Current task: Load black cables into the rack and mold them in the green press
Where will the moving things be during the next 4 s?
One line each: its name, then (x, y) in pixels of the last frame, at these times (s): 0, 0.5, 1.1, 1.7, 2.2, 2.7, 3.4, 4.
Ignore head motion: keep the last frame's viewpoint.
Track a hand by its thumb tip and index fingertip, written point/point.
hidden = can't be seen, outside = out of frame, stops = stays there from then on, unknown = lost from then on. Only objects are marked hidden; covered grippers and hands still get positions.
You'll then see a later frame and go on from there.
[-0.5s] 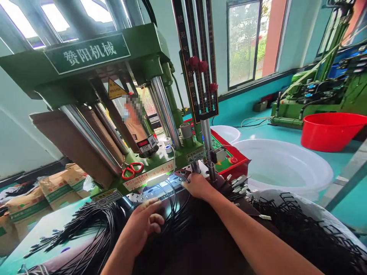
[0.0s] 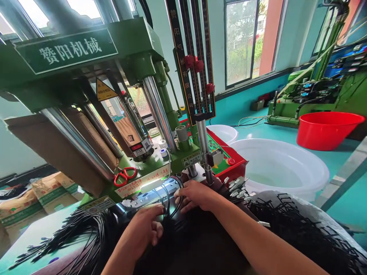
small bunch of thin black cables: (173, 205) (151, 212) (149, 215) stops
left hand: (165, 205)/(166, 205) (171, 253)/(170, 230) (140, 264)/(146, 255) (145, 252)/(145, 246) (143, 263)/(147, 260) (141, 253)/(145, 252) outside/(147, 270) (142, 273)/(146, 263)
right hand: (174, 196)/(175, 199) (169, 222)/(152, 206) (182, 226)/(177, 224) (171, 230)/(174, 232) (171, 228)/(175, 229) (172, 231)/(173, 230) (171, 232)/(170, 234) (170, 236)/(170, 232)

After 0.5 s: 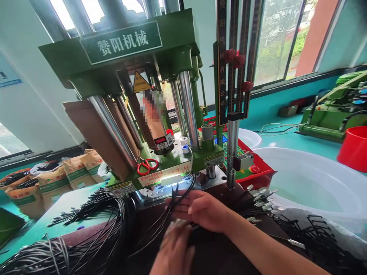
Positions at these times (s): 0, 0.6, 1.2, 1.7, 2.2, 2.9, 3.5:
left hand: (187, 247)/(185, 225) (157, 249)/(162, 243) (161, 239)/(161, 234) (159, 249)/(163, 247) (158, 239)/(161, 239) (160, 262)/(163, 256) (159, 258)/(161, 249)
right hand: (191, 216)/(174, 197) (200, 223)/(194, 220) (188, 225)/(191, 227) (187, 223)/(192, 224) (188, 225)/(189, 225) (187, 227)/(186, 228) (187, 230)/(186, 226)

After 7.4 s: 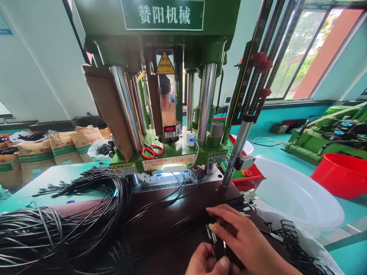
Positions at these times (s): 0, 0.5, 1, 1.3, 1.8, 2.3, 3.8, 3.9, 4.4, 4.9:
long dark metal rack bar: hidden hidden (207, 196) (233, 213) (222, 211) (220, 210) (222, 213) (222, 213) (220, 214) (225, 214)
bunch of black cables with metal plugs: (217, 244) (211, 240) (206, 236) (203, 234) (212, 233) stops
right hand: (211, 227)/(204, 222) (186, 188)/(179, 184) (221, 204)/(211, 198) (235, 222)/(228, 209) (228, 214)/(217, 204) (228, 215)/(217, 206) (230, 216)/(218, 209) (230, 217)/(218, 209) (228, 220)/(217, 211) (233, 219)/(221, 211)

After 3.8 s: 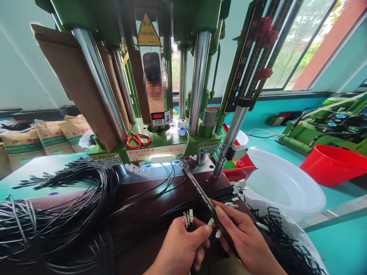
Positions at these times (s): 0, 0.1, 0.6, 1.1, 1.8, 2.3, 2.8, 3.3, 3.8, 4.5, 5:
long dark metal rack bar: (209, 205) (209, 205) (207, 206) (211, 206) (208, 214) (203, 217) (209, 217) (209, 218) (208, 218) (210, 217) (208, 220)
bunch of black cables with metal plugs: (198, 226) (198, 226) (198, 226) (196, 227) (203, 230) (201, 232) (202, 232) (204, 233) stops
left hand: (213, 222)/(206, 233) (214, 224)/(206, 234) (213, 224)/(205, 234) (204, 223)/(200, 222) (208, 224)/(204, 233) (209, 226)/(205, 236) (195, 220)/(191, 218) (204, 224)/(198, 230) (202, 223)/(195, 229) (189, 216)/(186, 216) (193, 217)/(189, 224)
right hand: (216, 208)/(205, 200) (216, 209)/(206, 201) (213, 212)/(204, 202) (218, 211)/(208, 203) (213, 214)/(200, 209) (210, 220)/(198, 211) (216, 218)/(205, 211) (214, 221)/(204, 213) (214, 224)/(203, 213) (216, 221)/(204, 212) (213, 223)/(202, 215)

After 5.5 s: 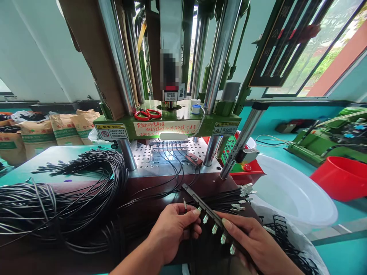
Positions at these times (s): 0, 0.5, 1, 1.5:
left hand: (200, 212)/(197, 214) (194, 207)/(188, 217) (194, 209)/(188, 220) (184, 204)/(182, 212)
right hand: (222, 221)/(209, 212) (221, 221)/(208, 213) (219, 224)/(206, 216) (233, 234)/(221, 217)

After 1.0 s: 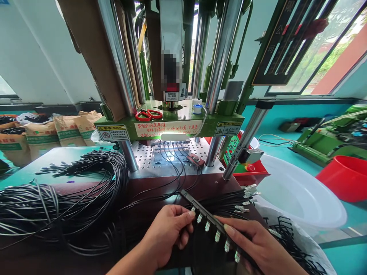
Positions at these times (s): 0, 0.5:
long dark metal rack bar: (217, 224) (221, 216)
bunch of black cables with metal plugs: (211, 237) (215, 230)
left hand: (197, 211)/(191, 222) (187, 206)/(184, 215)
right hand: (222, 227)/(210, 218) (237, 237)/(224, 219)

